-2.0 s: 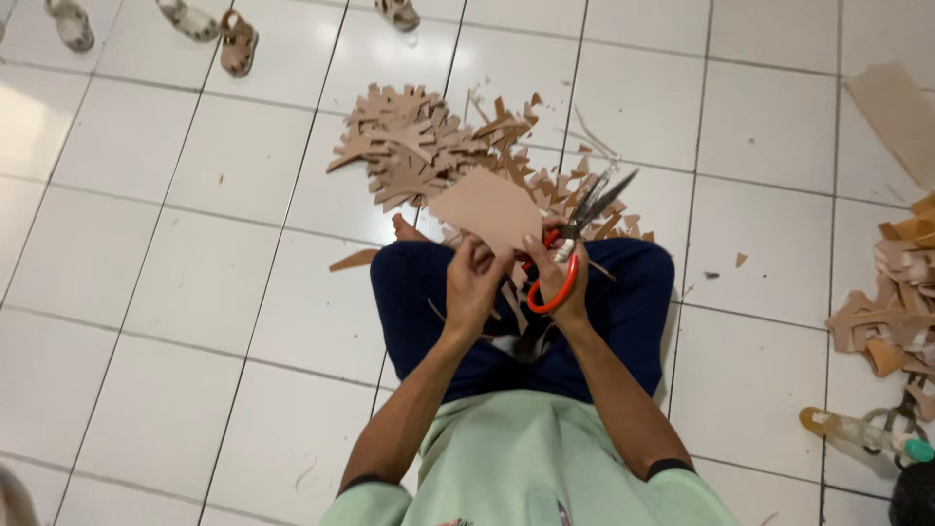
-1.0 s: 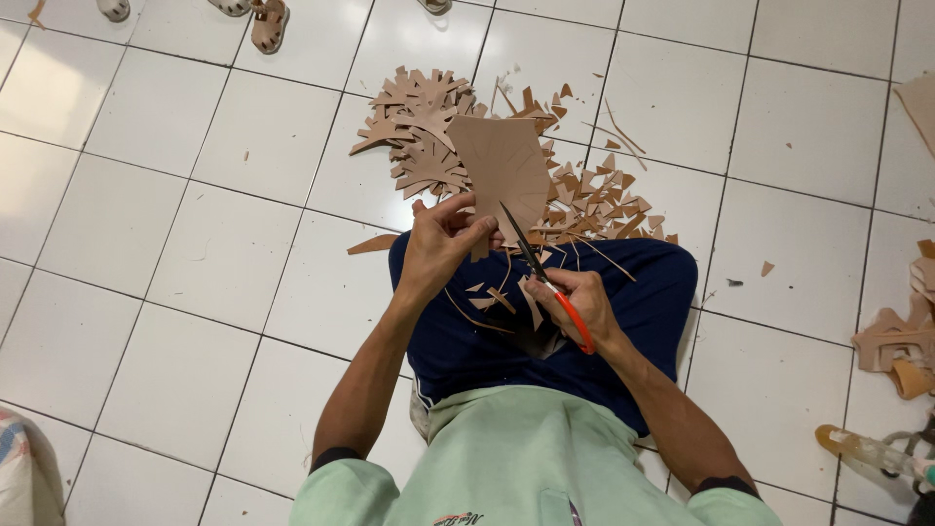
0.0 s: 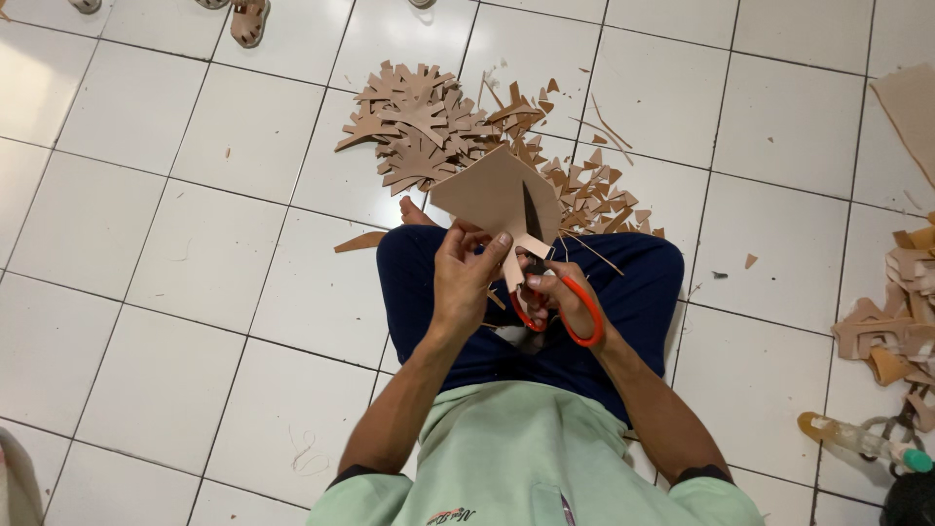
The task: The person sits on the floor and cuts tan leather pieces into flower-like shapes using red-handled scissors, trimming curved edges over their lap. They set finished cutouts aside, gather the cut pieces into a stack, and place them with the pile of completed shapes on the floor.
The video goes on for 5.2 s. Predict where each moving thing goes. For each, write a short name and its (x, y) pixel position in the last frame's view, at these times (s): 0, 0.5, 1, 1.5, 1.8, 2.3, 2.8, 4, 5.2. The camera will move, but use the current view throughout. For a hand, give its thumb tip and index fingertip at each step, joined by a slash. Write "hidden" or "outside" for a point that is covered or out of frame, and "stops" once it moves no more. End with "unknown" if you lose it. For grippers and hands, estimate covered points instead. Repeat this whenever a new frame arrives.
red-handled scissors: (544, 270) (547, 269) (551, 265) (546, 267) (572, 250) (585, 233) (543, 279) (541, 278) (586, 228)
tan leather piece: (500, 203) (505, 221) (514, 234) (522, 233) (519, 239) (514, 262) (507, 236) (511, 242) (501, 200)
left hand: (505, 239)/(496, 227) (479, 214)/(473, 198) (482, 241)/(472, 245) (495, 253)/(487, 253) (489, 245)/(482, 239) (477, 237)/(467, 201) (493, 242)/(495, 221) (499, 252)/(503, 233) (506, 232)/(491, 210)
right hand: (532, 276)/(524, 289) (545, 279)/(515, 287) (542, 270)/(522, 284) (538, 270)/(530, 291) (576, 242)/(554, 271) (550, 254)/(552, 235) (540, 290)/(516, 287) (532, 286)/(511, 289) (545, 229)/(555, 218)

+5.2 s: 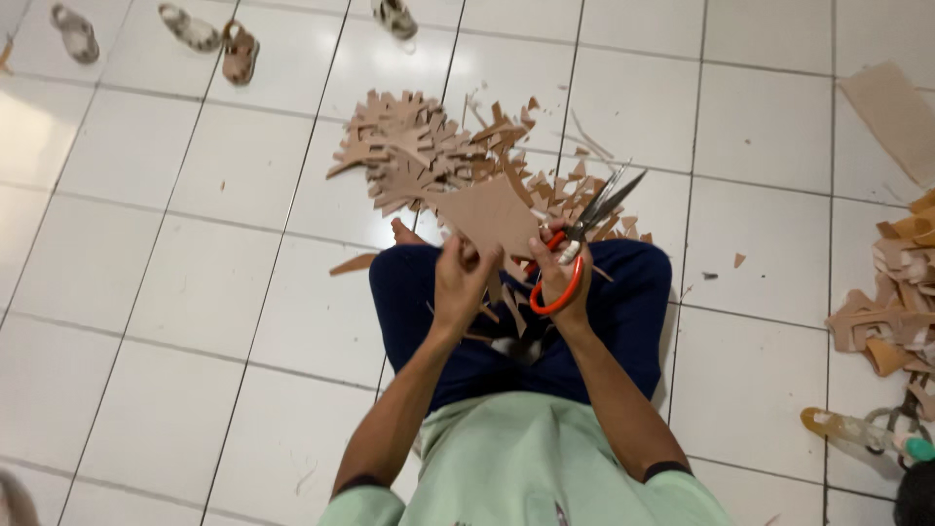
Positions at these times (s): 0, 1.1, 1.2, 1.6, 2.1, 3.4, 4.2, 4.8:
red-handled scissors: (574, 237) (519, 286) (519, 287) (520, 288) (529, 291) (540, 285) (571, 249) (538, 292)
tan leather piece: (489, 215) (478, 195) (478, 196) (499, 221) (498, 233) (504, 252) (509, 251) (470, 180)
left hand: (496, 245)/(480, 225) (462, 224)/(458, 204) (463, 225)/(461, 204) (481, 242)/(477, 238) (484, 251)/(478, 254) (497, 266)/(488, 249) (494, 259)/(487, 226) (453, 210)/(449, 189)
right hand: (535, 241)/(543, 229) (512, 299)/(507, 300) (511, 299)/(508, 301) (511, 302)/(498, 299) (520, 302)/(514, 314) (531, 290)/(527, 303) (546, 262)/(545, 253) (521, 298)/(520, 291)

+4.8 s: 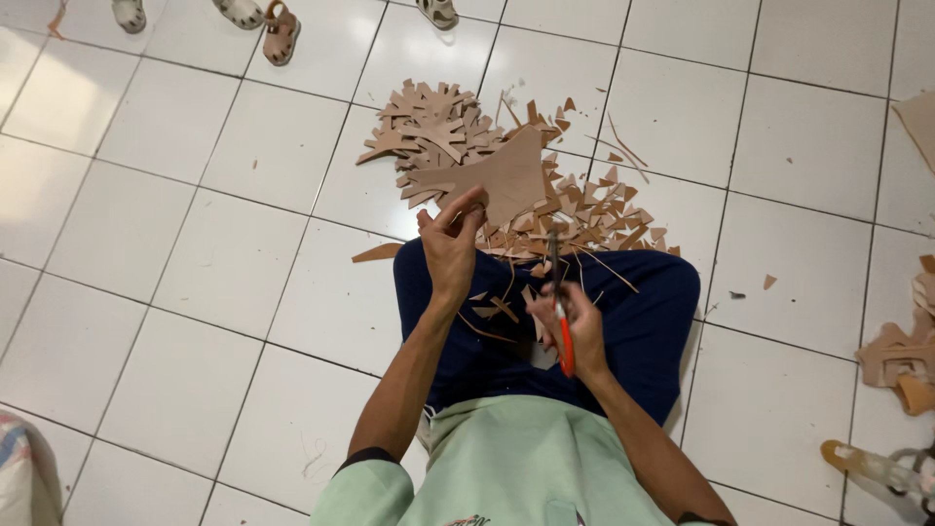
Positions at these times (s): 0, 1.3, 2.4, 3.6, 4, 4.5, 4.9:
red-handled scissors: (558, 297) (541, 283) (546, 295) (558, 284) (556, 287) (547, 291) (543, 294)
tan leather piece: (500, 178) (520, 199) (530, 237) (532, 249) (531, 250) (498, 251) (495, 257)
left hand: (481, 207)/(478, 186) (513, 237)/(469, 183) (510, 235)/(506, 217) (521, 252)/(512, 241) (522, 253)/(515, 239) (501, 241)/(499, 233) (500, 250)/(495, 249)
right hand: (541, 301)/(540, 294) (524, 288)/(525, 299) (542, 305)/(526, 313) (552, 288)/(540, 301) (548, 287)/(535, 304) (532, 300)/(524, 288) (533, 306)/(530, 309)

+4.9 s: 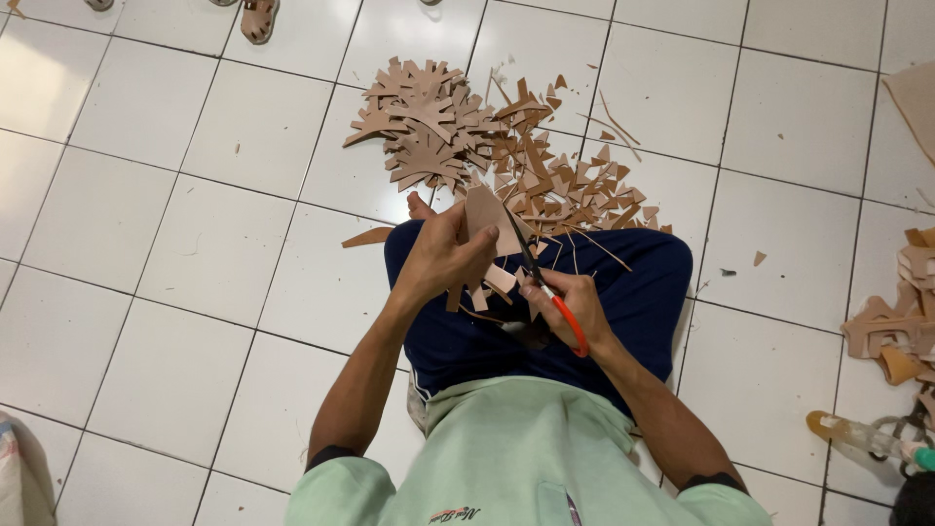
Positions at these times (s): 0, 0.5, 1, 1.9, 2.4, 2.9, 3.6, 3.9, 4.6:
red-handled scissors: (536, 275) (542, 281) (583, 233) (528, 267) (533, 271) (541, 271) (543, 272) (544, 270) (550, 277)
tan leather piece: (488, 238) (496, 262) (515, 222) (497, 192) (499, 197) (512, 223) (514, 235) (517, 240) (534, 248)
left hand: (492, 231)/(488, 230) (511, 262)/(505, 259) (517, 256)/(506, 229) (500, 221)/(483, 189) (482, 207)/(416, 154) (499, 232)/(465, 182) (477, 230)/(422, 194) (512, 230)/(495, 191) (517, 234)/(503, 238)
right hand: (526, 288)/(523, 290) (534, 287)/(531, 304) (545, 237)/(555, 225) (520, 274)/(509, 270) (522, 280)/(521, 294) (529, 283)/(510, 278) (538, 285)/(514, 289) (539, 286)/(531, 301) (550, 272)/(530, 288)

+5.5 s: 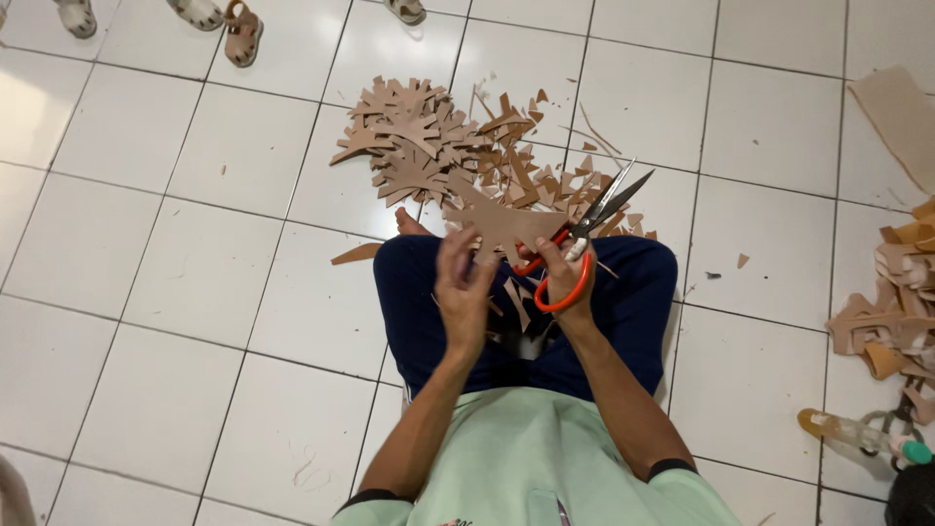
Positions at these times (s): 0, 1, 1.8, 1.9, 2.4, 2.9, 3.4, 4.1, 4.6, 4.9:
red-handled scissors: (577, 234) (524, 275) (533, 282) (533, 282) (536, 280) (540, 277) (538, 285) (540, 287) (561, 296) (541, 291)
tan leather piece: (504, 225) (479, 198) (496, 240) (494, 241) (499, 251) (517, 262) (528, 266) (416, 118) (397, 88) (397, 88)
left hand: (493, 257)/(473, 227) (494, 232)/(474, 203) (492, 245)/(444, 191) (489, 246)/(445, 195) (484, 256)/(472, 231) (491, 276)/(492, 262) (510, 246)/(500, 218) (439, 175)/(412, 158) (449, 371)/(440, 364) (376, 238)/(362, 207)
right hand: (539, 239)/(544, 223) (516, 285)/(507, 277) (520, 293)/(507, 294) (524, 296)/(512, 302) (530, 290)/(532, 314) (540, 280)/(529, 305) (534, 288)/(513, 296) (533, 286)/(524, 302) (551, 290)/(543, 307) (529, 284)/(521, 300)

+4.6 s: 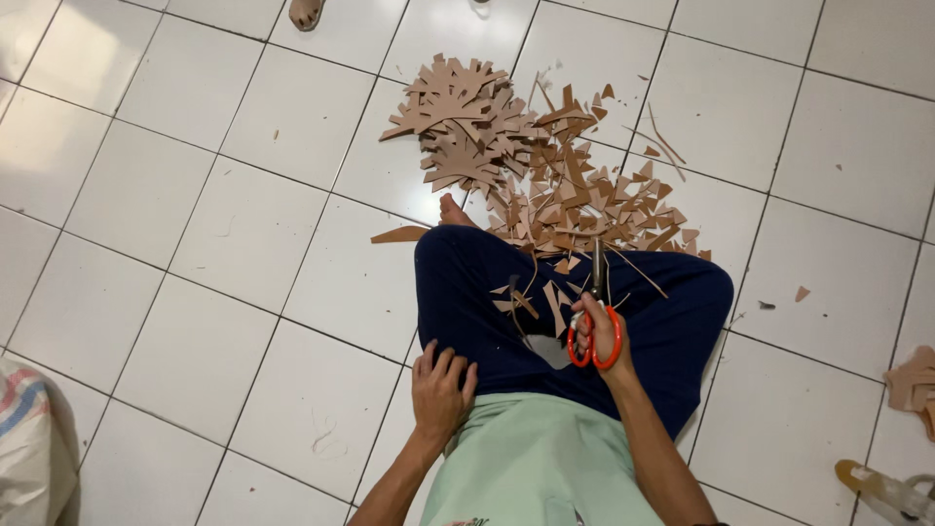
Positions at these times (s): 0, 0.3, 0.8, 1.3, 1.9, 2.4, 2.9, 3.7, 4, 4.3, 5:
red-handled scissors: (596, 304) (577, 297) (596, 283) (591, 280) (561, 265) (576, 268) (553, 266) (544, 272) (541, 273) (574, 278) (593, 240)
stack of flower-like leather cutouts: (460, 126) (460, 126) (463, 122) (461, 87) stops
left hand: (471, 364)/(463, 355) (416, 221)/(406, 188) (488, 176)/(486, 167) (546, 195)/(549, 178) (489, 198)/(483, 180) (500, 186)/(490, 159) (482, 207)/(469, 186) (469, 219)/(455, 211) (481, 203)/(470, 193) (503, 193)/(497, 189) (546, 192)/(539, 192)
right hand: (587, 297)/(575, 313) (565, 288)/(554, 303) (586, 262)/(565, 275) (584, 262)/(558, 276) (552, 241)/(530, 256) (572, 245)/(548, 251) (543, 253)/(523, 258) (534, 254)/(514, 260) (530, 259)/(514, 262) (564, 265)/(547, 270) (579, 226)/(562, 232)

